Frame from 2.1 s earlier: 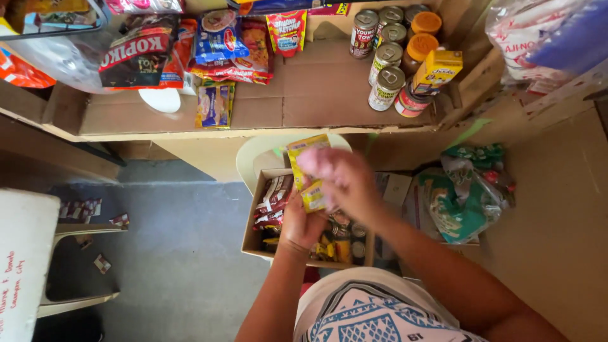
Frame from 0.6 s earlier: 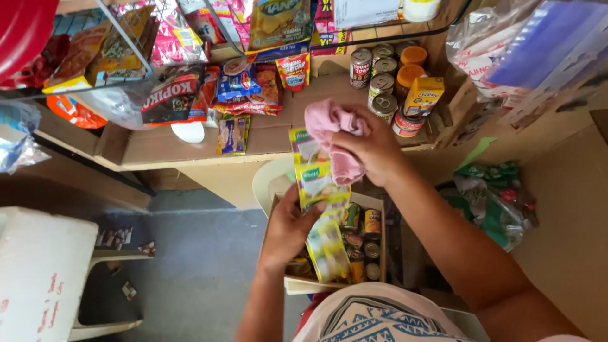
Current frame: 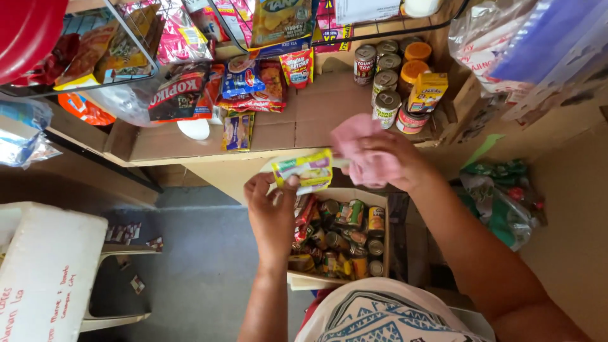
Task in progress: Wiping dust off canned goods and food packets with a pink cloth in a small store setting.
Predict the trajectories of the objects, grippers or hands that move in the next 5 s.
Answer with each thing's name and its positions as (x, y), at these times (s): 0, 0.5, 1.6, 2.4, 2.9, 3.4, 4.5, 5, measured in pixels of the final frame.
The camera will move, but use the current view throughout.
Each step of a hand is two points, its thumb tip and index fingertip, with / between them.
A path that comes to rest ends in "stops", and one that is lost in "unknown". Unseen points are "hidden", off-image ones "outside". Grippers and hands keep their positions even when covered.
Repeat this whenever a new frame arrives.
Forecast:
pink cloth: (363, 150) (347, 149) (329, 201) (336, 179) (333, 184) (353, 164) (333, 179) (332, 175)
yellow Knorr sachet strip: (303, 172) (320, 193) (294, 191) (310, 202) (307, 201) (301, 221) (301, 198) (302, 179)
left hand: (297, 181)/(287, 178) (314, 197)/(317, 190) (275, 181)/(270, 170) (305, 196)/(287, 162) (303, 201)/(313, 199) (298, 208)/(300, 200) (286, 190)/(293, 186) (311, 210)/(305, 194)
right hand: (355, 159)/(344, 150) (340, 164)/(345, 120) (325, 207)/(317, 184) (334, 189)/(323, 149) (333, 184)/(323, 162) (352, 170)/(349, 144) (339, 192)/(319, 157) (335, 183)/(326, 153)

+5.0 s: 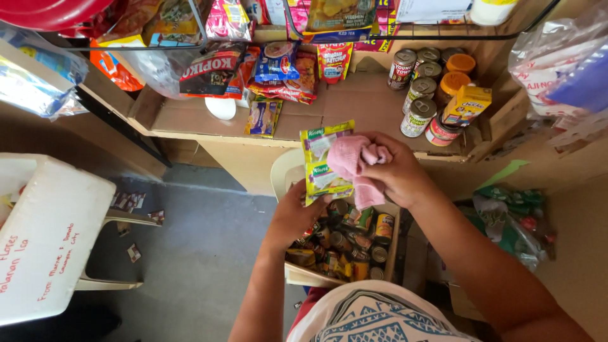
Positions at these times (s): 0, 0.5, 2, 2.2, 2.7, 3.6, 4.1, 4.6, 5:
pink cloth: (356, 163) (352, 172) (343, 172) (340, 161) (310, 118) (333, 169) (352, 214) (339, 183) (306, 206)
yellow Knorr sachet strip: (325, 163) (320, 172) (315, 165) (313, 160) (280, 109) (294, 105) stops
red Xtra Big noodle packet: (310, 215) (310, 215) (310, 215) (310, 215) (310, 215) (310, 215) (316, 188) (328, 159) (321, 168)
left hand: (330, 195)/(325, 180) (305, 180)/(306, 176) (318, 170)/(315, 159) (316, 159)/(309, 148) (283, 128)/(272, 122) (287, 153)/(273, 138) (324, 215)/(306, 195) (311, 187)/(311, 182) (291, 189)/(310, 165)
right hand: (358, 172)/(353, 140) (356, 175)/(352, 151) (342, 177)/(338, 147) (334, 165)/(335, 138) (307, 122)/(306, 102) (331, 169)/(333, 154) (354, 213)/(353, 209) (338, 187)/(341, 172) (308, 212)/(303, 197)

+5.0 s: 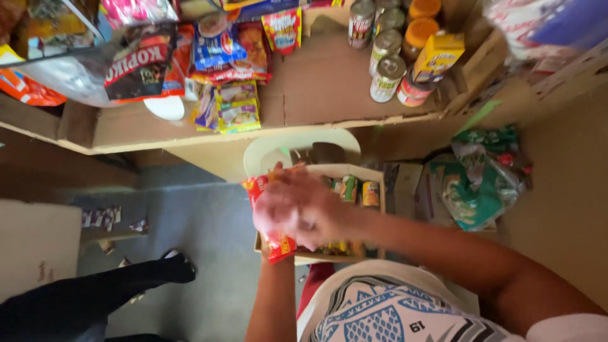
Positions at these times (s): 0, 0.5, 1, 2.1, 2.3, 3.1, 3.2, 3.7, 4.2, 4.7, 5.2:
pink cloth: (280, 211) (257, 196) (315, 146) (303, 104) (297, 86) (270, 141) (297, 106) (278, 142) (317, 102) (341, 143) (352, 51)
red Xtra Big noodle packet: (271, 219) (267, 189) (276, 181) (268, 164) (264, 170) (278, 191) (288, 176) (261, 160) (284, 161) (280, 120) (308, 39)
left hand: (259, 196)/(277, 159) (257, 180)/(265, 146) (227, 162)/(250, 127) (273, 194)/(260, 162) (261, 186)/(254, 160) (287, 187)/(276, 161) (287, 186)/(276, 163) (253, 169)/(263, 145) (195, 196)/(250, 148) (263, 111)/(265, 101) (289, 57)/(282, 54)
right hand: (285, 216)/(275, 202) (264, 213)/(250, 183) (288, 186)/(292, 145) (306, 118)/(295, 89) (307, 116)/(292, 82) (269, 161)/(249, 147) (290, 126)/(275, 110) (278, 151)/(268, 140) (298, 117)/(293, 89) (320, 125)/(322, 109) (339, 48)/(351, 27)

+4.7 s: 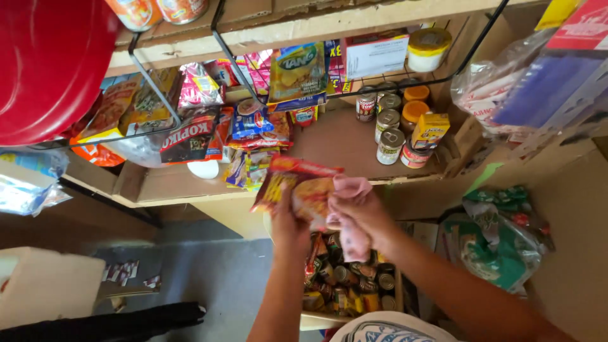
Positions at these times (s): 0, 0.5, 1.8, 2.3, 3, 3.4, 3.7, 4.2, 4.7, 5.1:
pink cloth: (350, 211) (356, 136) (278, 122) (280, 131) (316, 221) (328, 276) (338, 271) (297, 238) (303, 237) (355, 238)
red Xtra Big noodle packet: (299, 193) (320, 124) (228, 107) (232, 111) hidden hidden hidden hidden (236, 139) (236, 139)
red Xtra Big noodle packet: (314, 256) (314, 256) (314, 256) (314, 256) (314, 256) (304, 268) (307, 265) (300, 234) (305, 231) (316, 249)
left hand: (285, 185)/(287, 177) (306, 140)/(300, 138) (241, 127)/(223, 124) (239, 134)/(221, 128) (288, 217)/(276, 214) (325, 288)/(299, 259) (304, 286)/(297, 261) (282, 247)/(302, 235) (291, 247)/(306, 231) (280, 247)/(301, 229)
right hand: (331, 196)/(333, 183) (346, 134)/(354, 119) (264, 115)/(273, 112) (269, 118)/(273, 111) (306, 226)/(299, 213) (324, 266)/(321, 260) (334, 260)/(332, 256) (297, 262)/(293, 238) (297, 254)/(286, 236) (329, 217)/(319, 208)

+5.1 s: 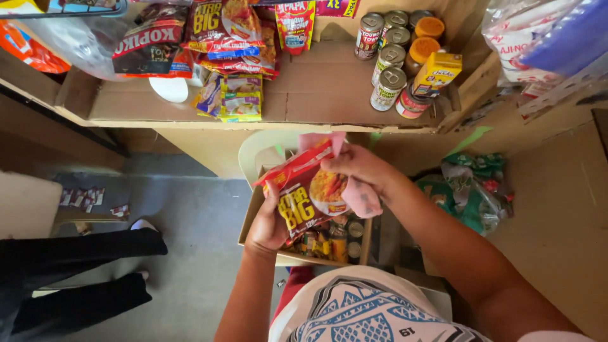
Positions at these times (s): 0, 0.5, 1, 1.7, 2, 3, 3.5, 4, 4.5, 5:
pink cloth: (353, 185) (350, 177) (296, 178) (355, 147) (319, 163) (363, 173) (304, 143) (278, 69) (288, 68) (298, 85)
red Xtra Big noodle packet: (306, 192) (298, 166) (321, 188) (323, 197) (334, 200) (277, 144) (248, 42) outside outside outside
left hand: (268, 184)/(292, 168) (306, 183)/(297, 165) (331, 213)/(328, 187) (320, 226)/(317, 186) (338, 227)/(334, 187) (260, 146)/(274, 135) (240, 65)/(255, 47) (198, 21)/(193, 15) (206, 8)/(193, 7) (225, 13)/(203, 0)
right hand: (328, 158)/(317, 147) (336, 159)/(340, 152) (304, 171)/(306, 154) (361, 135)/(358, 129) (317, 163)/(322, 160) (336, 146)/(335, 124) (267, 92)/(269, 87) (245, 18)/(247, 10) (252, 20)/(256, 21) (268, 51)/(275, 19)

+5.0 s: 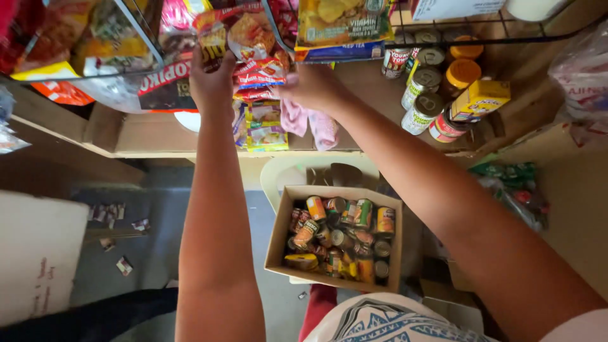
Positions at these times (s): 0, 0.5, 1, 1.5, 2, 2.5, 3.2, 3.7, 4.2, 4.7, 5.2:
pink cloth: (309, 122) (266, 124) (283, 130) (274, 140) (297, 147) (333, 240) (321, 214) (329, 166) (393, 156) outside outside
red Xtra Big noodle packet: (237, 38) (236, 39) (231, 38) (238, 44) (225, 46) hidden hidden (217, 44) hidden hidden hidden
green Fresca tuna can: hidden hidden hidden hidden hidden hidden hidden (322, 177) (353, 143) hidden outside
left hand: (228, 51)/(204, 38) (227, 37)/(206, 26) (225, 29)/(194, 25) (228, 37)/(194, 30) (213, 69)/(171, 61) (293, 225)/(286, 226) (321, 232)/(329, 237) (328, 199)/(333, 190) (365, 183)/(335, 144) unknown
right hand: (276, 90)/(281, 55) (252, 81)/(255, 77) (253, 100)/(257, 97) (258, 103)/(260, 98) (277, 124)/(284, 115) (324, 234)/(314, 229) (322, 216)/(318, 206) (340, 148)/(333, 156) (383, 177)/(397, 148) unknown

